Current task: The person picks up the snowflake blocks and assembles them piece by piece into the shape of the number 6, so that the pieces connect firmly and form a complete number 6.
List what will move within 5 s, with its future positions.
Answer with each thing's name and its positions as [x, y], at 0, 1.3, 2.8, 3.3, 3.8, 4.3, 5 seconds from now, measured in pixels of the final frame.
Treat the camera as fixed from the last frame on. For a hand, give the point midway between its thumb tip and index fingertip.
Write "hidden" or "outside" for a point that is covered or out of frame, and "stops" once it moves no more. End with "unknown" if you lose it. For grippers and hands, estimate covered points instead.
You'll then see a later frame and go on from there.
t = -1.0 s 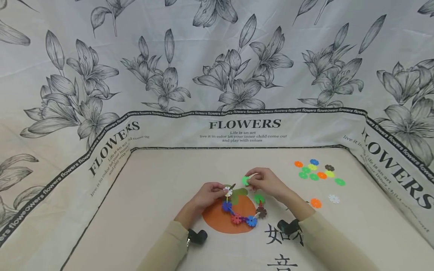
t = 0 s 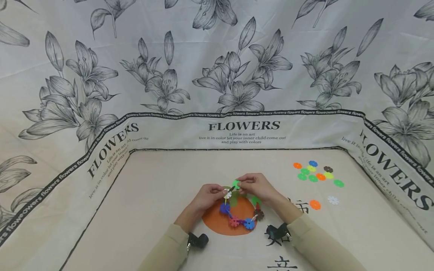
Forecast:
green snowflake block: [236, 185] [229, 188] stops
orange snowflake block: [315, 205] [315, 205] [315, 205] [314, 204] [296, 199] [265, 191] [242, 186]
right hand: [244, 183] [236, 187] [320, 201] [320, 204] [302, 199] [271, 189] [250, 183]

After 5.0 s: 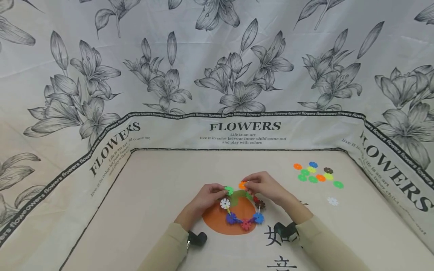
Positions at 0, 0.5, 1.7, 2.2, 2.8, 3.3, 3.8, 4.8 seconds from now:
orange snowflake block: [243, 186] [237, 187] [233, 187] stops
white snowflake block: [333, 201] [333, 201] [333, 201] [333, 201] [333, 201] [333, 201] [333, 201] [321, 198]
right hand: [250, 183] [244, 184] [240, 185] [238, 187] [253, 181] [294, 183] [334, 194] [327, 196]

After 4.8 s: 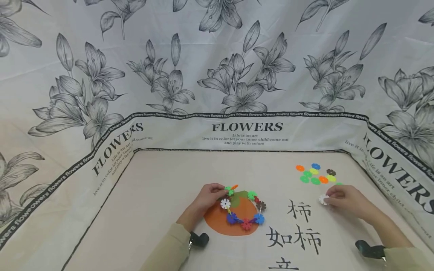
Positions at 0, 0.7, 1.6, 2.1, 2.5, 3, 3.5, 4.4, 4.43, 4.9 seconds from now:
green snowflake block: [229, 190] [229, 190] [229, 190] [230, 191] [229, 190] [229, 192] [229, 193] [229, 199] stops
white snowflake block: [323, 199] [278, 187] [245, 183] [241, 183] [239, 183] [237, 184] [235, 185] stops
right hand: [330, 198] [285, 184] [253, 181] [249, 181] [247, 181] [245, 182] [243, 182] [242, 184] [242, 184] [250, 183]

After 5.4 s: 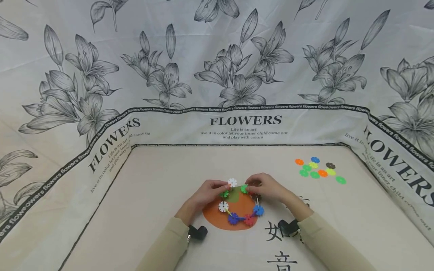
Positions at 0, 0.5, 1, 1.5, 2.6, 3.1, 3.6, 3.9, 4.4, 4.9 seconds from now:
green snowflake block: [315, 175] [315, 175] [315, 175] [315, 175] [315, 175] [315, 175] [315, 174] [318, 173] [319, 173] [305, 169]
right hand: [252, 186] [252, 187] [254, 187] [258, 190] [283, 177] [324, 172] [328, 173] [329, 174] [330, 175] [310, 172]

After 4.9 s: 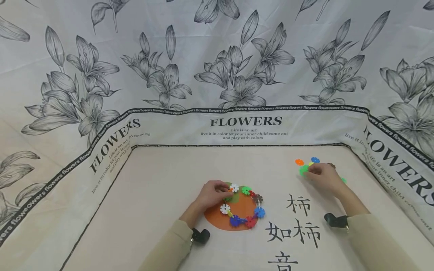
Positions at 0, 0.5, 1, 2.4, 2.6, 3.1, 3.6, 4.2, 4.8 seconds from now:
green snowflake block: [305, 169] [260, 177] [242, 186] [238, 186] [237, 187] stops
right hand: [310, 172] [268, 180] [251, 187] [246, 188] [245, 189] [248, 191] stops

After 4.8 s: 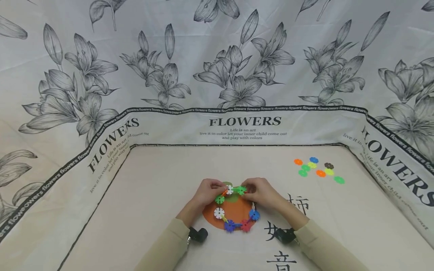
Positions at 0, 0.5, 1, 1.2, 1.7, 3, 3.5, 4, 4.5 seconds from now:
orange snowflake block: [321, 173] [321, 173] [321, 173] [321, 173] [321, 173] [267, 170] [241, 176] [224, 184] [222, 187]
left hand: [233, 187] [228, 193] stops
right hand: [248, 192] [251, 188] [269, 174] [297, 164] [329, 171] [274, 167] [248, 173] [231, 180] [228, 182]

